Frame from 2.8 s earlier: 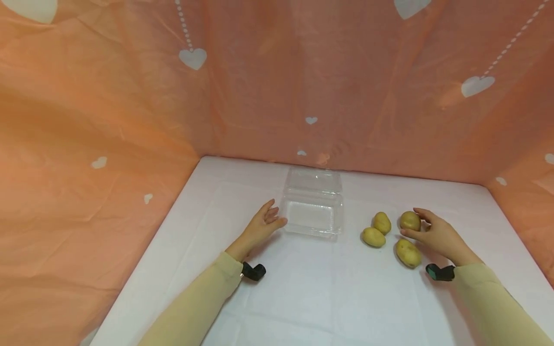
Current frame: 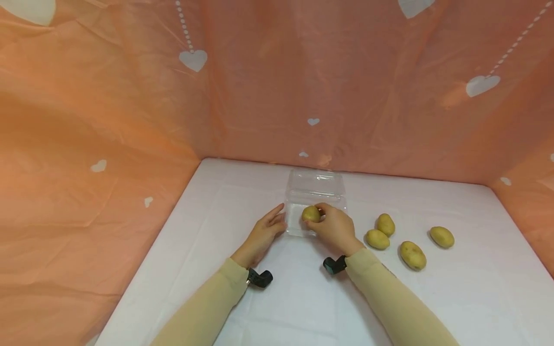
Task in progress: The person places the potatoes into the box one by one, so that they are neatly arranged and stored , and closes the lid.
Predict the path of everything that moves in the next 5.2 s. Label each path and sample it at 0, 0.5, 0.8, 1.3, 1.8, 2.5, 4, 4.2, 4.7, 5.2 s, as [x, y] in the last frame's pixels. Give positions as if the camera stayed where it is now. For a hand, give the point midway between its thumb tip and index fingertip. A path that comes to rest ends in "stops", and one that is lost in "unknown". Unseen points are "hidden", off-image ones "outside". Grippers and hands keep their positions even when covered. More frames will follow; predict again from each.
round yellow potato: [312, 215] [301, 212] stops
right hand: [307, 215] [298, 213] [297, 212] [296, 213] [309, 205] [376, 224] [405, 253] stops

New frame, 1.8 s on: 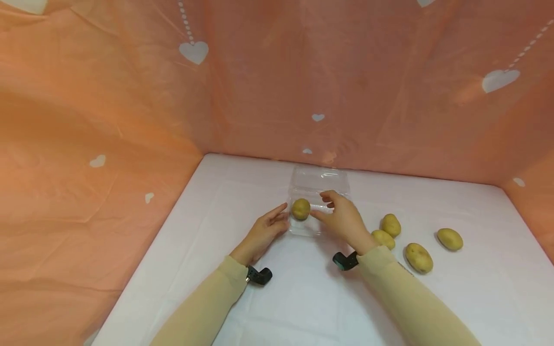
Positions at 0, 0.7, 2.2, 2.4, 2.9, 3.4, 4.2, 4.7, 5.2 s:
large spotted yellow potato: [419, 258] [419, 258] [418, 257] [418, 257] [418, 257] [419, 254] [381, 219] [341, 209] [324, 208]
right hand: [313, 204] [381, 225] [410, 255] [412, 257] [413, 258] [413, 254] [376, 220] [336, 210] [320, 208]

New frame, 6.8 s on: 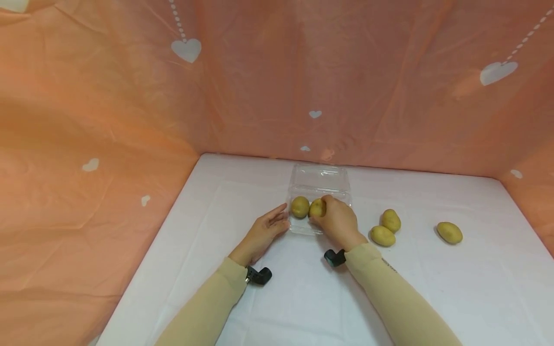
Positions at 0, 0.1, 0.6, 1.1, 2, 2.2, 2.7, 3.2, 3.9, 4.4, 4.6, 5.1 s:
tapered yellow potato: [390, 220] [390, 220] [390, 220] [390, 220] [390, 220] [390, 220] [392, 220] [392, 220] [395, 218] [379, 207] [364, 205] [339, 207]
right hand: [313, 210] [313, 210] [333, 202] [376, 207] [388, 215] [389, 215] [389, 215] [388, 217] [391, 213] [374, 204] [359, 203] [333, 206]

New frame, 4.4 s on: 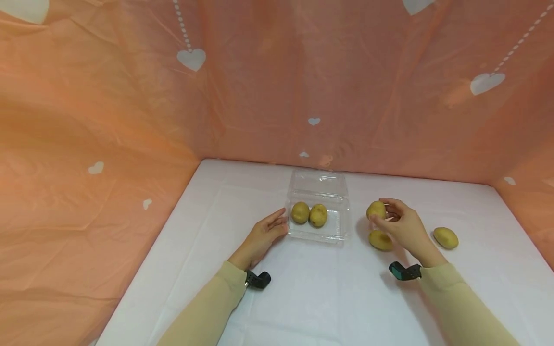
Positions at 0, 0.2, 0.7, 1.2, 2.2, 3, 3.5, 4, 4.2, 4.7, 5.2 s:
tapered yellow potato: [376, 211] [362, 210] [337, 212] stops
right hand: [372, 209] [356, 208] [331, 210] [328, 212] [329, 212] [365, 217] [376, 228] [376, 233] [375, 235] stops

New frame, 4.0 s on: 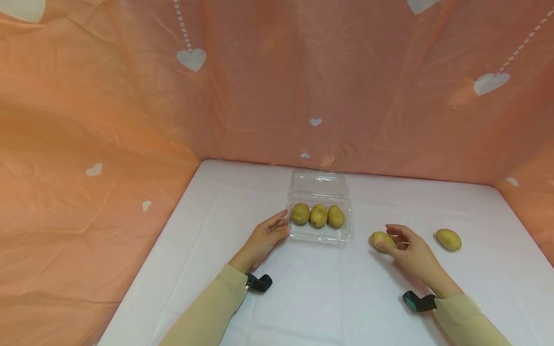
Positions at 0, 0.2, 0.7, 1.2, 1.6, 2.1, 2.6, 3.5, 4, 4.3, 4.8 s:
small oval yellow potato: [382, 241] [382, 242] [383, 242] [382, 242] [381, 240] [373, 226] [342, 217] [312, 218] [308, 221] [304, 223] [300, 227]
right hand: [379, 235] [377, 237] [378, 240] [376, 241] [376, 240] [369, 227] [338, 217] [307, 219] [304, 223] [301, 223] [300, 226]

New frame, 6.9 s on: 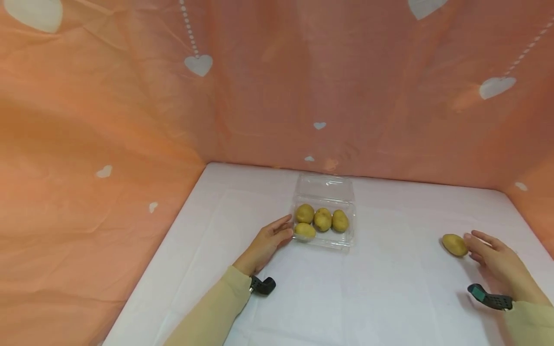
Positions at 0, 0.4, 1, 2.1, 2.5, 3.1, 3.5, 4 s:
oblong yellow potato: [454, 244] [454, 244] [454, 244] [450, 243] [444, 240] [410, 224] [380, 220] [353, 221]
right hand: [467, 234] [453, 239] [447, 241] [442, 243] [439, 239] [404, 224] [376, 220] [348, 221]

